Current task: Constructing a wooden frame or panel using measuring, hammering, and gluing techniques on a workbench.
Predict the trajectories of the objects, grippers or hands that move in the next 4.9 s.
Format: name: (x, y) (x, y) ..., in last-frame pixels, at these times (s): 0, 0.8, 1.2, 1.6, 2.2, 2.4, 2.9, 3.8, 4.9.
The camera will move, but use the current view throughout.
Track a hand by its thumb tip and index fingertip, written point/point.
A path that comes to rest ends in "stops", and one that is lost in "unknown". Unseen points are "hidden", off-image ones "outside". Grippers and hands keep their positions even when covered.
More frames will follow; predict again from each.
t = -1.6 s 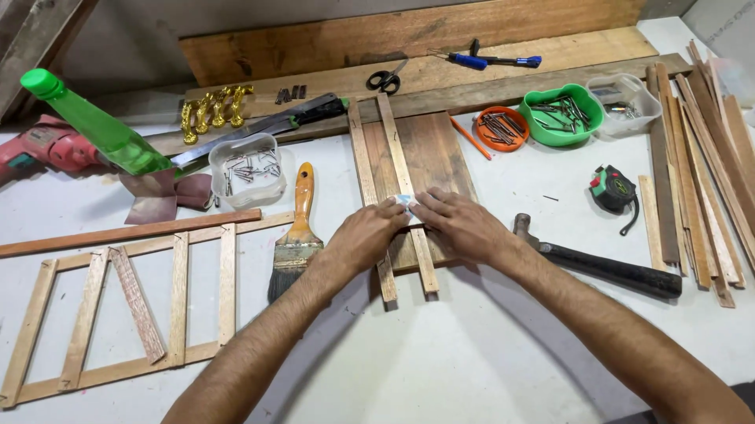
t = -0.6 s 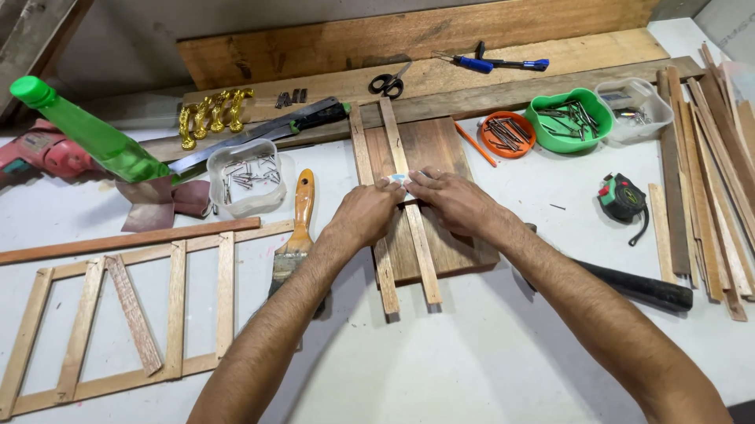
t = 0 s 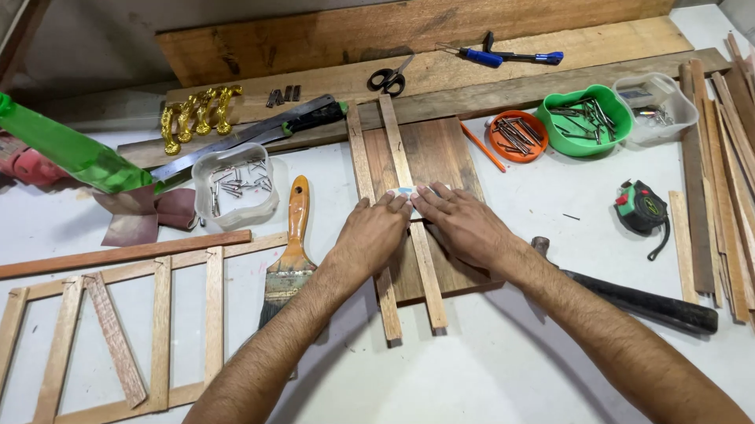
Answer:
folded sandpaper sheet: (409, 200) (413, 215) (418, 229) (404, 181) (415, 168) (444, 174) (579, 223) (638, 257) hidden
claw hammer with black handle: (616, 297) (616, 297) (616, 297) (616, 297) (616, 297) (616, 297) (616, 297) (616, 297) (496, 161)
left hand: (390, 224)/(403, 204) (401, 241)/(403, 230) (409, 261)/(414, 230) (390, 205)/(400, 181) (405, 169)/(392, 151) (436, 149)/(408, 145) (583, 195)/(583, 189) (606, 231)/(580, 218) (420, 231)/(405, 175)
right hand: (440, 225)/(416, 196) (444, 244)/(420, 216) (450, 264)/(428, 228) (441, 215)/(413, 179) (444, 176)/(419, 159) (486, 182)/(450, 158) (608, 224)/(605, 210) (660, 233)/(682, 239) (474, 164)/(478, 132)

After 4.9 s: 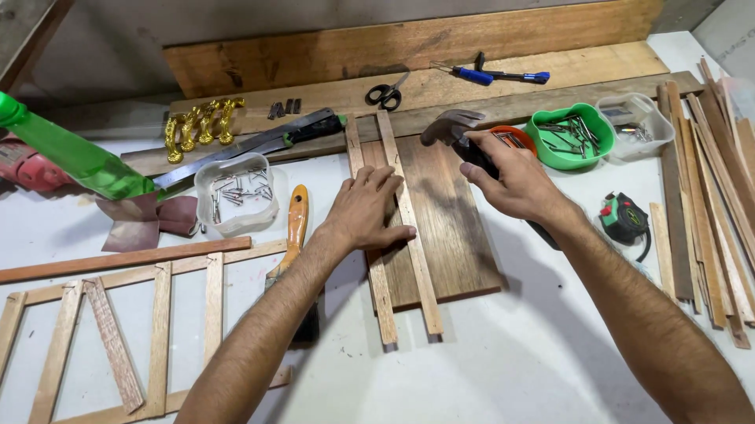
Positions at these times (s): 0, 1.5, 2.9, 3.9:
claw hammer with black handle: (486, 163) (432, 150) (654, 318) (669, 337)
left hand: (412, 233)/(398, 177) (413, 237)/(395, 185) (526, 288)/(534, 241) (405, 268)/(396, 217)
right hand: (465, 166)/(469, 135) (423, 160)/(419, 138) (583, 297)/(596, 272) (424, 286)/(414, 231)

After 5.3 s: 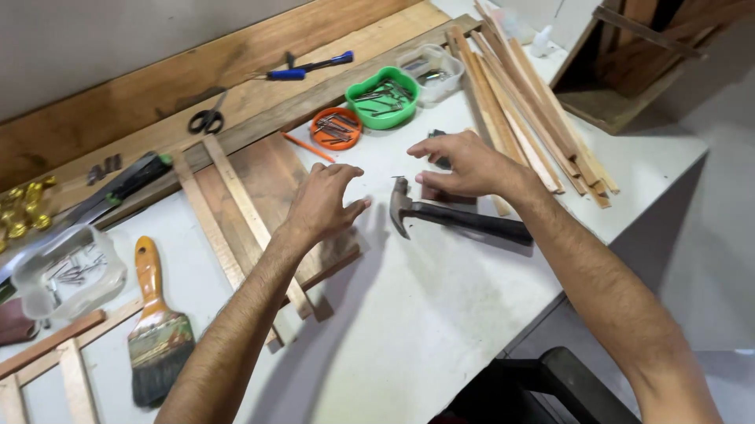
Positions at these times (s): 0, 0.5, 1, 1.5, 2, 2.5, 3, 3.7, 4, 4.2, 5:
green and black tape measure: (438, 146) (441, 148) (431, 131) (303, 197) (300, 215) (322, 212) (321, 213) (318, 220) (319, 219) (318, 218) (1, 349)
left hand: (366, 205)/(359, 174) (425, 158)/(418, 143) (406, 124)/(400, 113) (277, 200)/(273, 205) (229, 264)/(219, 271) (262, 266)/(252, 268) (263, 264)/(252, 268) (260, 264)/(267, 249) (260, 264)/(267, 250) (257, 264)/(254, 263) outside
right hand: (418, 182)/(409, 153) (433, 163)/(438, 130) (427, 137)/(426, 110) (281, 222)/(269, 188) (288, 237)/(280, 230) (315, 229)/(308, 223) (315, 229)/(310, 224) (308, 235)/(305, 230) (307, 237)/(307, 230) (310, 234)/(309, 229) outside

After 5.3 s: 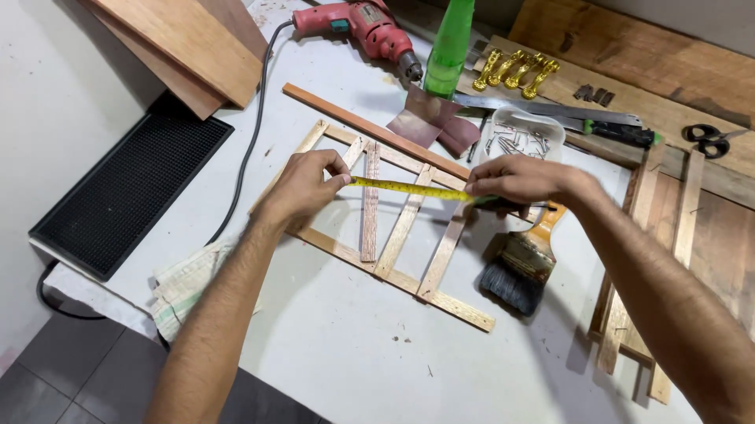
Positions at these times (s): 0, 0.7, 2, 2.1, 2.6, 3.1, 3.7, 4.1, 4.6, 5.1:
green and black tape measure: (490, 198) (497, 215) outside outside outside outside outside stops
left hand: (346, 180)/(343, 179) (358, 145)/(347, 141) outside outside outside outside outside (694, 282)/(698, 253) (702, 295)/(697, 220) (706, 295)/(692, 220)
right hand: (473, 192)/(473, 196) (481, 198)/(480, 213) outside outside outside outside outside outside outside outside

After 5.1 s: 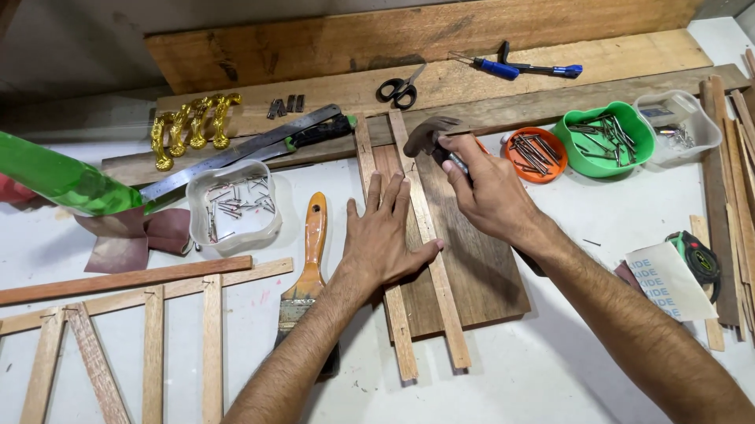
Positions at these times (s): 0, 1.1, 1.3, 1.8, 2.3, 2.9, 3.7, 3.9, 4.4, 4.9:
claw hammer with black handle: (466, 177) (475, 179) (510, 189) (574, 266) (568, 282) stops
left hand: (441, 245)/(400, 183) (440, 248)/(401, 183) (440, 247)/(401, 182) (436, 247)/(402, 183) (214, 246)/(199, 226) (200, 214)/(202, 209) (225, 196)/(226, 183) (221, 190)/(218, 180) (204, 198)/(208, 199) (213, 222)/(215, 215)
right hand: (445, 168)/(442, 142) (452, 167)/(451, 148) (495, 181)/(499, 151) (553, 256)/(566, 235) (334, 225)/(337, 203) (246, 206)/(243, 200) (255, 202)/(258, 196) stops

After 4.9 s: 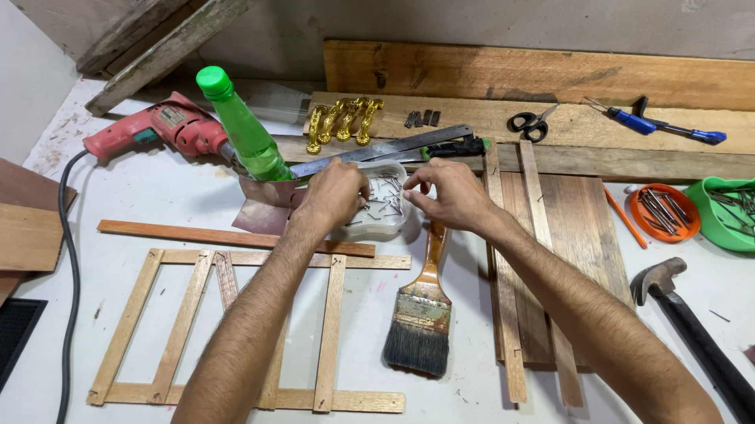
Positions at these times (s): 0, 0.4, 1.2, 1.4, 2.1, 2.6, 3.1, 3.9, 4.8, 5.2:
claw hammer with black handle: (702, 342) (702, 342) (702, 342) (702, 342) (734, 341) outside (716, 366) (704, 375) (706, 369) (715, 373)
small metal nail: hidden hidden hidden hidden (567, 306) (580, 327) (578, 320) (573, 323) (576, 329) (576, 329)
left hand: (360, 204)/(363, 198) (347, 190)/(353, 181) (498, 215)/(502, 215) (573, 258)/(578, 255) (568, 302)/(560, 297) (579, 328)/(570, 318) (577, 329)/(574, 319) (569, 331)/(568, 318) (578, 353)/(581, 283) (579, 352)/(583, 284)
right hand: (408, 195)/(410, 190) (410, 196)/(412, 191) (577, 234)/(582, 222) (665, 312)/(660, 282) (707, 337)/(716, 323) (720, 332)/(720, 335) (676, 358)/(669, 352) (669, 368)/(665, 365) (664, 363)/(667, 366) (670, 366)/(671, 368)

